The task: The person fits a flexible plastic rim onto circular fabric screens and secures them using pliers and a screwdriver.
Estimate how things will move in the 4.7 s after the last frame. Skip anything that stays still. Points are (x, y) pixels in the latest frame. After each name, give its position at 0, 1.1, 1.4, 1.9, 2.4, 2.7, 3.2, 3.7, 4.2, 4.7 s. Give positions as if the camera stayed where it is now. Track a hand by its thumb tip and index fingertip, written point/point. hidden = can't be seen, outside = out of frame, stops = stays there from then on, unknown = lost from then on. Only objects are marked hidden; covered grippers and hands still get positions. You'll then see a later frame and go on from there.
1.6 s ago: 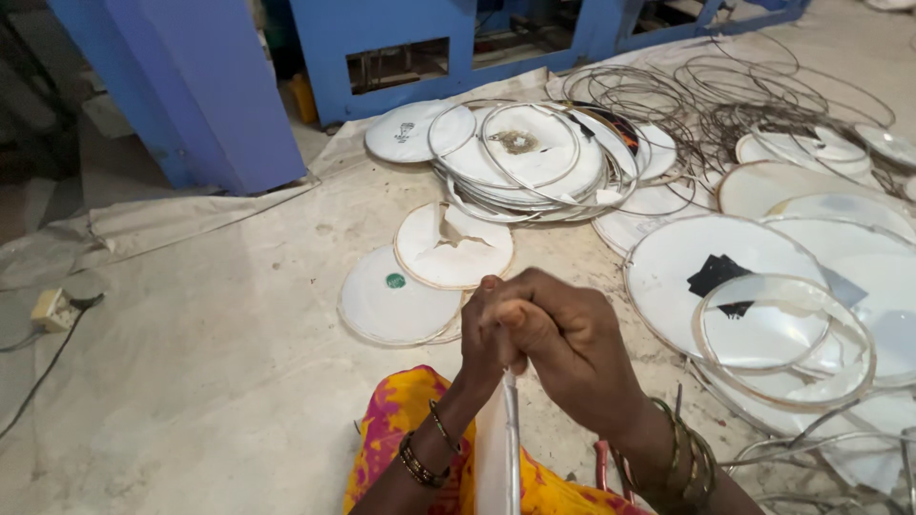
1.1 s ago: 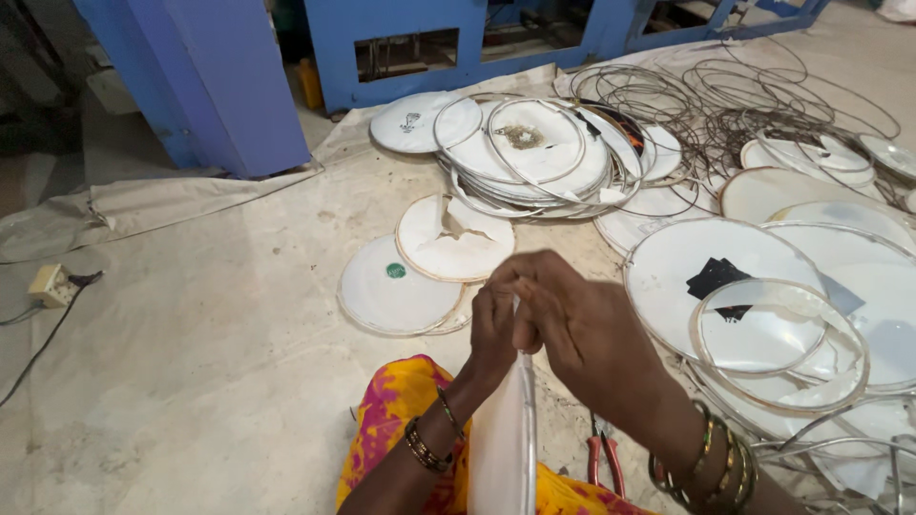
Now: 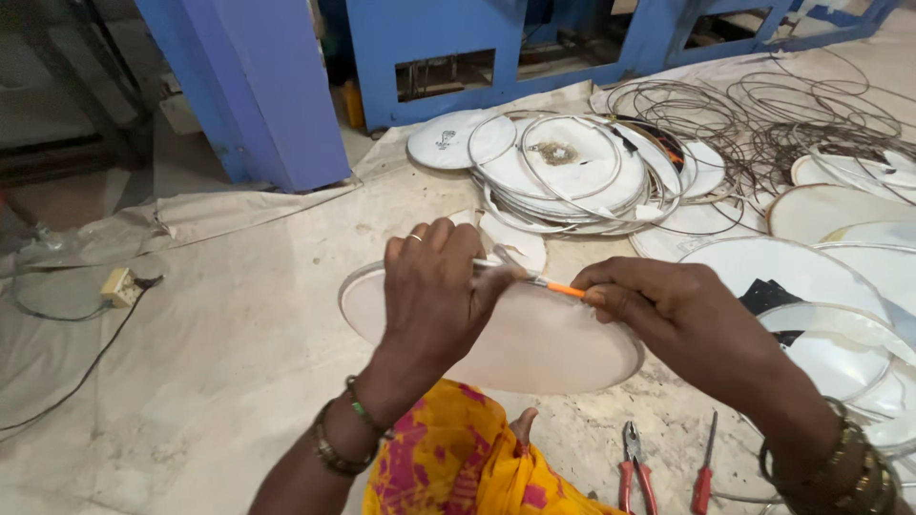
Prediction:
round white screen with metal rim: (494, 326) (459, 347) (457, 347) (451, 348) (445, 338) (441, 338) (445, 349) (457, 363) (547, 407) (608, 367)
green and orange screwdriver: (575, 293) (548, 280) (543, 280) (522, 274) (483, 264) (481, 266) (498, 256) (517, 300) (521, 323) (712, 331)
left hand: (527, 267)/(475, 256) (472, 287)/(436, 281) (474, 285)/(440, 277) (474, 275)/(444, 272) (452, 259)/(425, 258) (450, 257)/(423, 256) (458, 269)/(429, 264) (472, 302)/(440, 291) (494, 364)/(458, 349) (534, 298)/(502, 282)
right hand: (589, 292)/(581, 279) (547, 294)/(548, 272) (540, 293)/(543, 272) (527, 280)/(525, 268) (490, 279)/(491, 264) (481, 280)/(486, 264) (515, 276)/(500, 254) (526, 299)/(514, 313) (515, 304)/(515, 333) (742, 350)/(685, 345)

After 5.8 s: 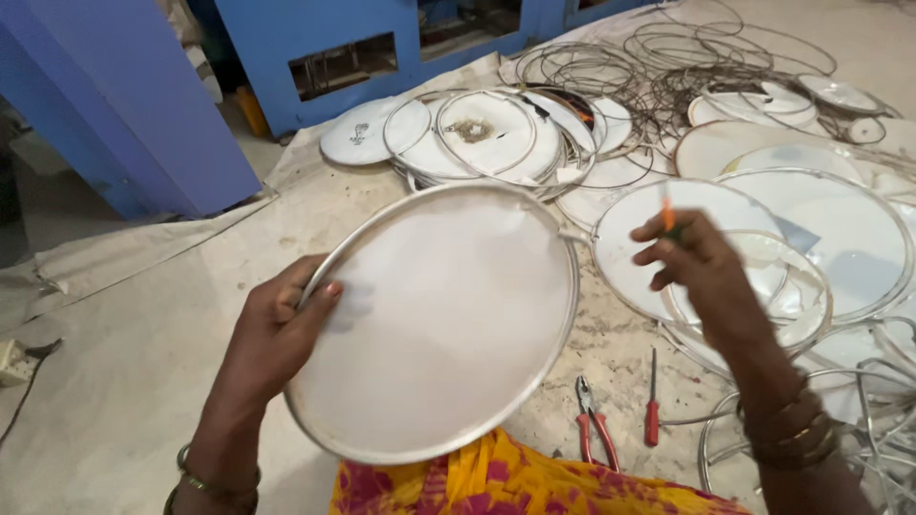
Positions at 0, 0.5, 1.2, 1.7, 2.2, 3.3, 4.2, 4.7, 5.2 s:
round white screen with metal rim: (434, 323) (385, 436) (409, 447) (415, 450) (420, 458) (435, 467) (443, 469) (439, 457) (439, 466)
green and orange screwdriver: (670, 225) (536, 382) (621, 378) (570, 382) (554, 387) (576, 397) (578, 409) (582, 403) (563, 439)
left hand: (338, 290)/(346, 274) (328, 382)/(331, 353) (480, 361)/(462, 371) (488, 377)/(484, 384) (490, 387)/(491, 393) (508, 412)/(508, 414) (513, 433)/(514, 427) (499, 416)/(498, 416) (505, 425)/(499, 434)
right hand: (655, 252)/(645, 240) (531, 396)/(525, 391) (642, 380)/(637, 361) (580, 390)/(574, 359) (558, 400)/(546, 362) (567, 383)/(571, 370) (564, 396)/(567, 388) (570, 413)/(583, 397) (563, 407)/(568, 398)

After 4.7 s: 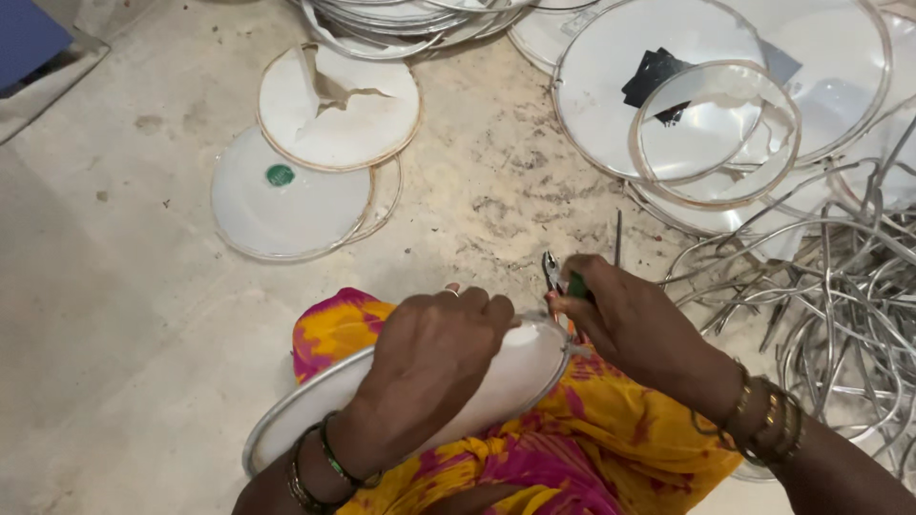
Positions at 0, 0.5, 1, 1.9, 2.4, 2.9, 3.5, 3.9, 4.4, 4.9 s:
round white screen with metal rim: (411, 401) (413, 414) (422, 418) (405, 409) (398, 397) (351, 408) (335, 226) (446, 148) (445, 156) (451, 150)
green and orange screwdriver: (577, 298) (554, 340) (560, 337) (572, 333) (594, 338) (588, 258) (595, 260) stops
red-handled pliers: (554, 295) (554, 295) (554, 295) (554, 295) (554, 295) (554, 295) (554, 295) (557, 284) (549, 280) (586, 249)
left hand: (480, 335)/(479, 337) (489, 346)/(484, 360) (494, 356)/(493, 369) (498, 326)/(470, 337) (462, 321)/(451, 326) (350, 306)/(337, 294) (211, 178)/(205, 172) (435, 117)/(444, 118) (433, 136)/(447, 132) (444, 122)/(453, 127)
right hand: (562, 311)/(575, 287) (550, 301)/(556, 291) (508, 298)/(518, 303) (565, 343)/(561, 327) (621, 343)/(598, 334) (605, 237)/(598, 243) (604, 261)/(614, 258) (535, 312)/(544, 306) (534, 299)/(544, 304) (568, 279)/(548, 266)

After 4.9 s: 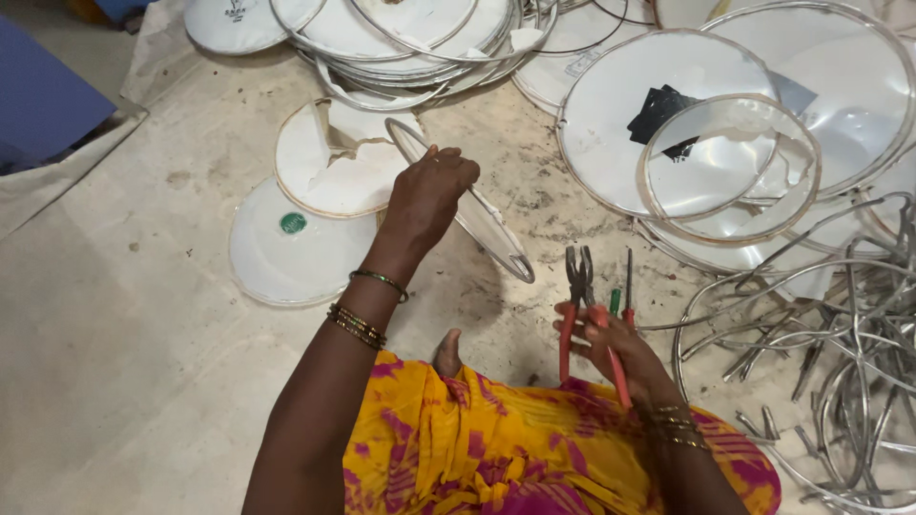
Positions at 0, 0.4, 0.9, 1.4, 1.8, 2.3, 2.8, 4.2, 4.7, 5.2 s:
round white screen with metal rim: (459, 202) (464, 201) (469, 200) (475, 200) (470, 202) (469, 203) (465, 203) (472, 215) stops
red-handled pliers: (584, 312) (577, 335) (565, 326) (560, 355) (582, 337) (559, 334) (571, 334) (578, 341) (582, 351) (584, 350)
left hand: (452, 175)/(461, 180) (454, 173)/(460, 179) (465, 174)/(468, 180) (475, 173)/(483, 176) (467, 176)/(468, 188) (468, 181)/(472, 190) (465, 182)/(468, 192) (481, 213)/(484, 219) stops
right hand: (590, 326)/(572, 310) (568, 361)/(550, 336) (555, 354)/(537, 339) (545, 387)/(533, 373) (575, 369)/(560, 351) (555, 365)/(548, 352) (569, 360)/(553, 340) (563, 369)/(559, 344) (565, 379)/(564, 351) (570, 382)/(566, 361)

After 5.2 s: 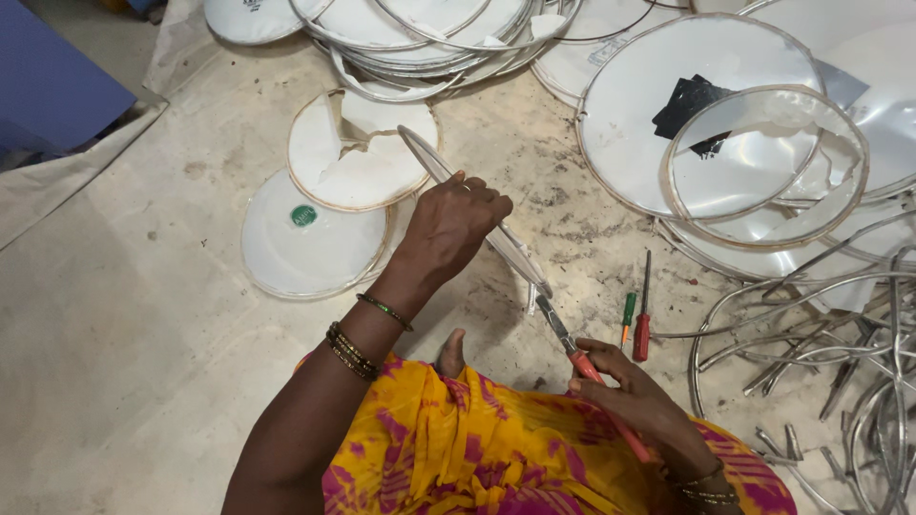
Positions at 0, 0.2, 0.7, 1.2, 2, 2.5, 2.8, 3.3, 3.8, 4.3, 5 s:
round white screen with metal rim: (475, 212) (475, 211) (476, 209) (475, 204) (496, 209) (475, 215) (475, 204) (479, 206) (486, 197) (476, 200) (458, 200)
red-handled pliers: (581, 362) (579, 360) (575, 350) (584, 354) (549, 363) (518, 361) (515, 358) (518, 351) (505, 359) (511, 350) (550, 394)
left hand: (485, 215)/(488, 216) (486, 213)/(490, 215) (485, 209)/(491, 209) (501, 207)/(506, 210) (525, 213)/(534, 215) (467, 186)/(457, 150) (429, 183)/(454, 153) (490, 164)/(471, 159) (497, 142)/(482, 154) (464, 131)/(458, 147) (430, 123)/(424, 140)
right hand: (575, 385)/(573, 363) (575, 383)/(573, 349) (565, 368)/(564, 345) (582, 369)/(575, 343) (532, 379)/(522, 353) (497, 376)/(499, 356) (495, 377)/(496, 355) (496, 366)/(498, 346) (486, 369)/(489, 348) (489, 365)/(490, 350) (544, 413)/(522, 364)

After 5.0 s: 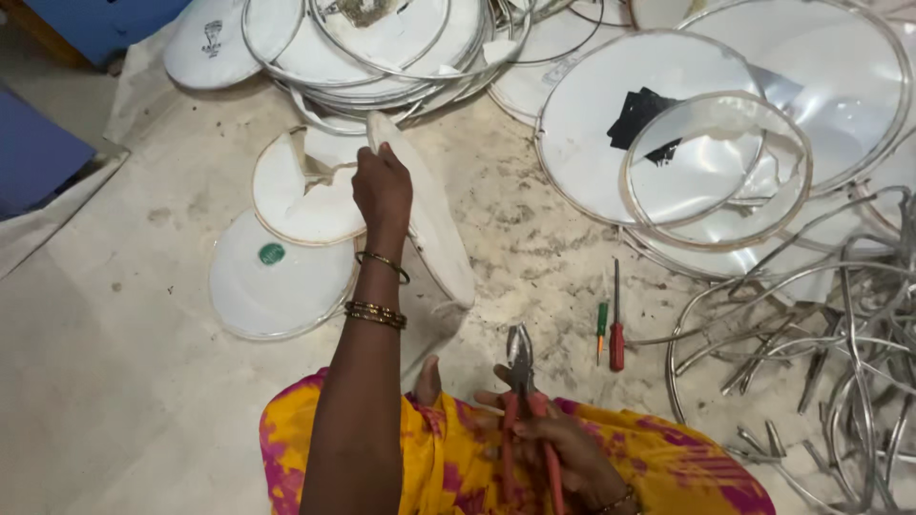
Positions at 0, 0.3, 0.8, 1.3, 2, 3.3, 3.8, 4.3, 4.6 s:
round white screen with metal rim: (422, 215) (430, 195) (435, 198) (430, 190) (430, 190) (442, 185) (445, 168) (439, 191) (436, 179)
red-handled pliers: (524, 402) (517, 388) (506, 409) (482, 382) (470, 358) (473, 340) stops
left hand: (385, 141)/(382, 158) (404, 125)/(400, 143) (415, 124)/(407, 139) (412, 119)/(404, 133) (412, 120)/(404, 134) (462, 188)/(454, 189) (451, 148)/(440, 153) (441, 183)/(429, 166) (438, 181)/(435, 176)
right hand: (517, 422)/(496, 373) (522, 404)/(484, 371) (505, 418)/(485, 402) (487, 419)/(459, 374) (473, 384)/(445, 349) (464, 344)/(450, 330) (456, 365)/(444, 339) (463, 372)/(449, 339) (464, 363)/(453, 335)

